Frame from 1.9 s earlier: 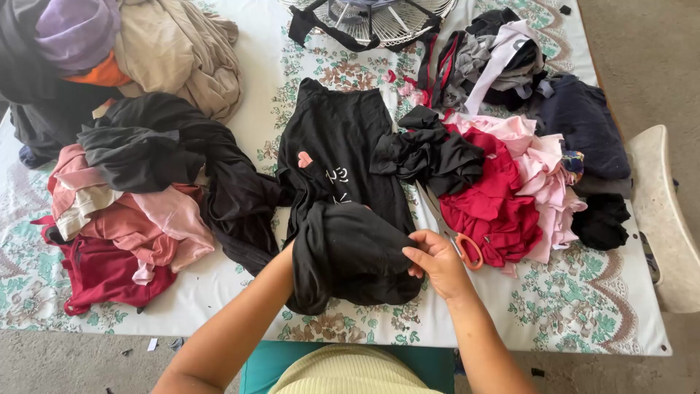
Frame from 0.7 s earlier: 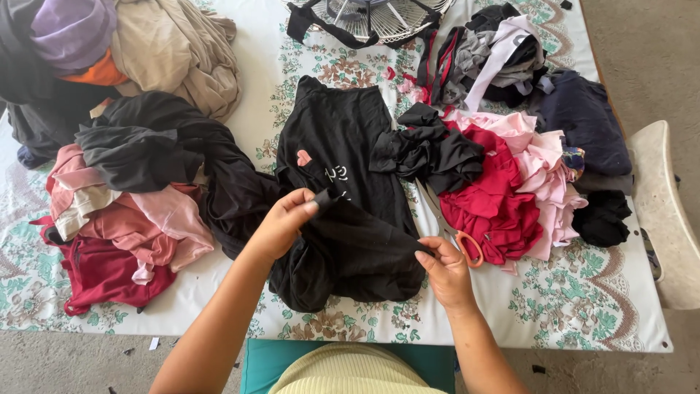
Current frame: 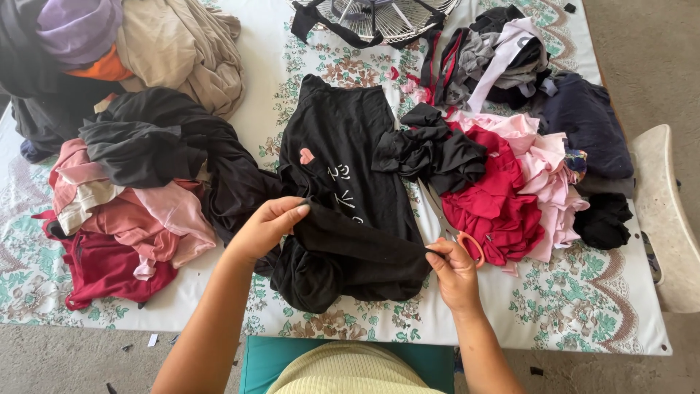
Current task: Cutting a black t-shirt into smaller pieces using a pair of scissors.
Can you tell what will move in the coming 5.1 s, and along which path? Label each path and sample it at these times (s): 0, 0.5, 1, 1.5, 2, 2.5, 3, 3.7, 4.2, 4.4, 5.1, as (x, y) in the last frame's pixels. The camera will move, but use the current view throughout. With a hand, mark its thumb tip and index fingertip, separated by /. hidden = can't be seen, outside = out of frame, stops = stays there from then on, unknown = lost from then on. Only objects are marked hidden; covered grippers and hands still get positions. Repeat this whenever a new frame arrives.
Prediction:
left hand: (301, 208)/(311, 208) (350, 220)/(345, 219) (319, 226)/(325, 230) (384, 254)/(377, 245) (385, 259)/(383, 248) (379, 258)/(375, 251) (371, 248)/(370, 246) (363, 230)/(377, 221) (382, 266)/(386, 252) (385, 258)/(388, 247) (372, 237)/(369, 226)
right hand: (424, 252)/(424, 248) (414, 262)/(419, 256) (418, 267)/(424, 262) (407, 259)/(413, 253) (397, 269)/(400, 251) (394, 269)/(397, 258) (391, 261)/(395, 257) (392, 263)/(396, 255) (396, 271)/(396, 241) (409, 257)/(408, 237) (462, 265)/(454, 252)

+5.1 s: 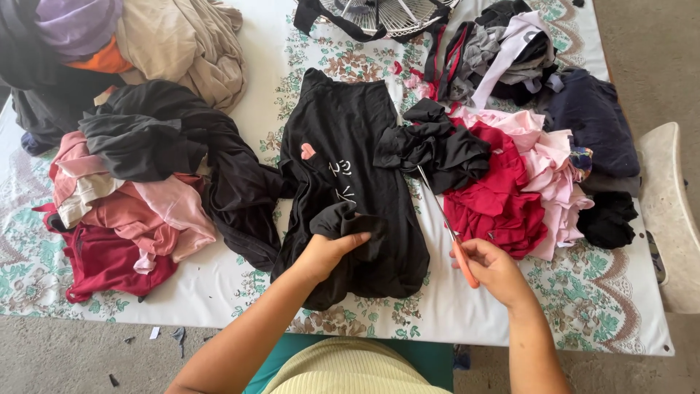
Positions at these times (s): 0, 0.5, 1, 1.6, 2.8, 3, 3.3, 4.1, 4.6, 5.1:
orange-handled scissors: (452, 233) (427, 265) (417, 259) (412, 259) (425, 254) stops
left hand: (370, 234)/(368, 223) (362, 231)/(353, 215) (362, 234)/(356, 207) (367, 240)/(362, 209) (352, 209)/(353, 204) (351, 210)/(352, 204) (345, 209)/(345, 204) (342, 204)/(344, 201) (346, 223)/(342, 217) (351, 223)/(347, 216)
right hand: (461, 262)/(454, 249) (443, 309)/(429, 259) (427, 296)/(417, 256) (422, 291)/(413, 253) (433, 287)/(427, 250) (434, 288)/(427, 251) (438, 288)/(430, 254) (437, 284)/(430, 253) stops

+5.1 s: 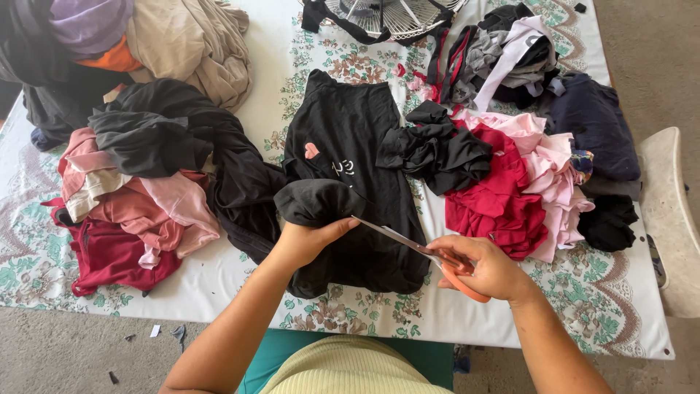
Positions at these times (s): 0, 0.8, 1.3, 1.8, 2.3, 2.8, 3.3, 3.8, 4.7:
orange-handled scissors: (430, 254) (426, 248) (430, 246) (428, 245) (424, 247) (426, 246) (421, 242) stops
left hand: (354, 221)/(350, 214) (356, 217)/(353, 212) (350, 206)/(351, 199) (351, 208)/(354, 197) (360, 213)/(360, 205) (350, 207)/(344, 205) (345, 203)/(342, 200) (348, 207)/(347, 203) (343, 204)/(337, 203)
right hand: (435, 286)/(428, 252) (433, 283)/(427, 247) (434, 282)/(428, 246) (435, 279)/(429, 245) (431, 282)/(424, 248) (433, 281)/(429, 246) (426, 279)/(421, 243) (427, 279)/(422, 244) (427, 276)/(421, 236)

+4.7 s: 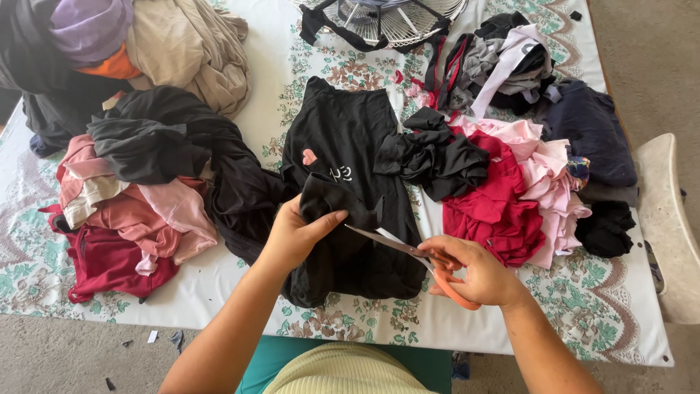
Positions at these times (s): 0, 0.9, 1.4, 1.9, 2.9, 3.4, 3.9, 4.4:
left hand: (343, 217)/(337, 216) (343, 218)/(334, 218) (353, 226)/(343, 223) (341, 209)/(335, 217) (341, 216)/(338, 217) (334, 213)/(338, 212) (339, 215)/(344, 216) (346, 219)/(351, 222)
right hand: (427, 289)/(420, 249) (429, 283)/(424, 251) (420, 284)/(415, 245) (424, 287)/(420, 252) (417, 281)/(415, 242) (425, 283)/(424, 245) (422, 281)/(421, 245) (413, 284)/(414, 242)

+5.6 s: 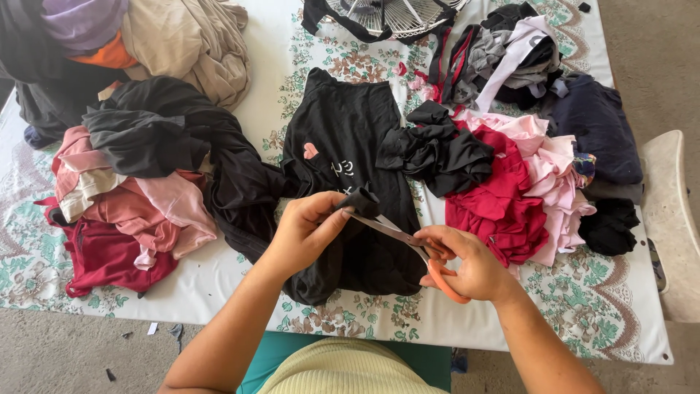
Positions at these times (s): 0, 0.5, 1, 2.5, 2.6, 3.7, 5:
black t-shirt with pink heart print: (350, 199) (350, 198) (350, 198) (350, 194) (350, 194) (347, 199) (363, 248)
orange-handled scissors: (413, 242) (406, 239) (412, 238) (404, 232) (408, 229) (440, 261) (440, 261)
narrow black fabric strip: hidden hidden hidden (353, 203) (327, 183) (253, 116) (253, 116)
left hand: (348, 210)/(354, 213) (351, 213)/(354, 221) (346, 208)/(352, 216) (351, 218)/(349, 206) (325, 190)/(324, 180) (308, 137)/(296, 133) (374, 204)/(353, 154)
right hand: (417, 278)/(416, 236) (409, 280)/(408, 232) (418, 274)/(416, 236) (411, 272)/(403, 235) (413, 263)/(411, 232) (394, 228)/(389, 204) (447, 200)/(438, 192)

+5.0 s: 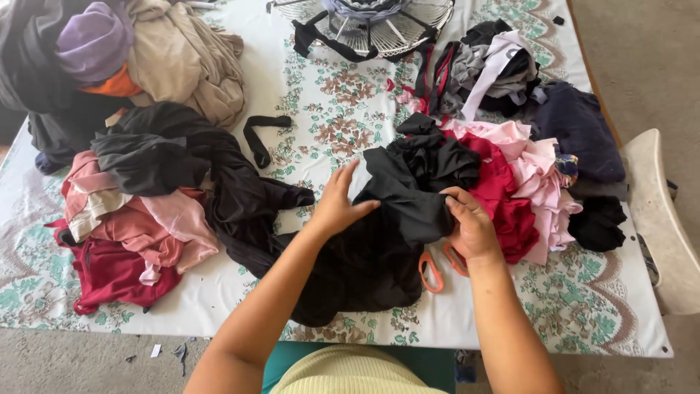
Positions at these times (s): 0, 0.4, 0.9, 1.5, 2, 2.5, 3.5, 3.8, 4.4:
left hand: (379, 205)/(357, 158) (366, 204)/(375, 200) (337, 213)/(344, 205) (314, 202)/(326, 204) (328, 211)/(323, 196) (322, 188)/(329, 186) (373, 223)/(373, 214) (367, 214)/(365, 208) (364, 202)/(363, 198)
right hand: (450, 199)/(441, 193) (467, 214)/(465, 197) (459, 238)/(452, 229) (475, 229)/(482, 223) (492, 210)/(504, 200) (439, 235)/(445, 222) (402, 260)/(401, 234) (386, 247)/(391, 238) (398, 231)/(406, 236)

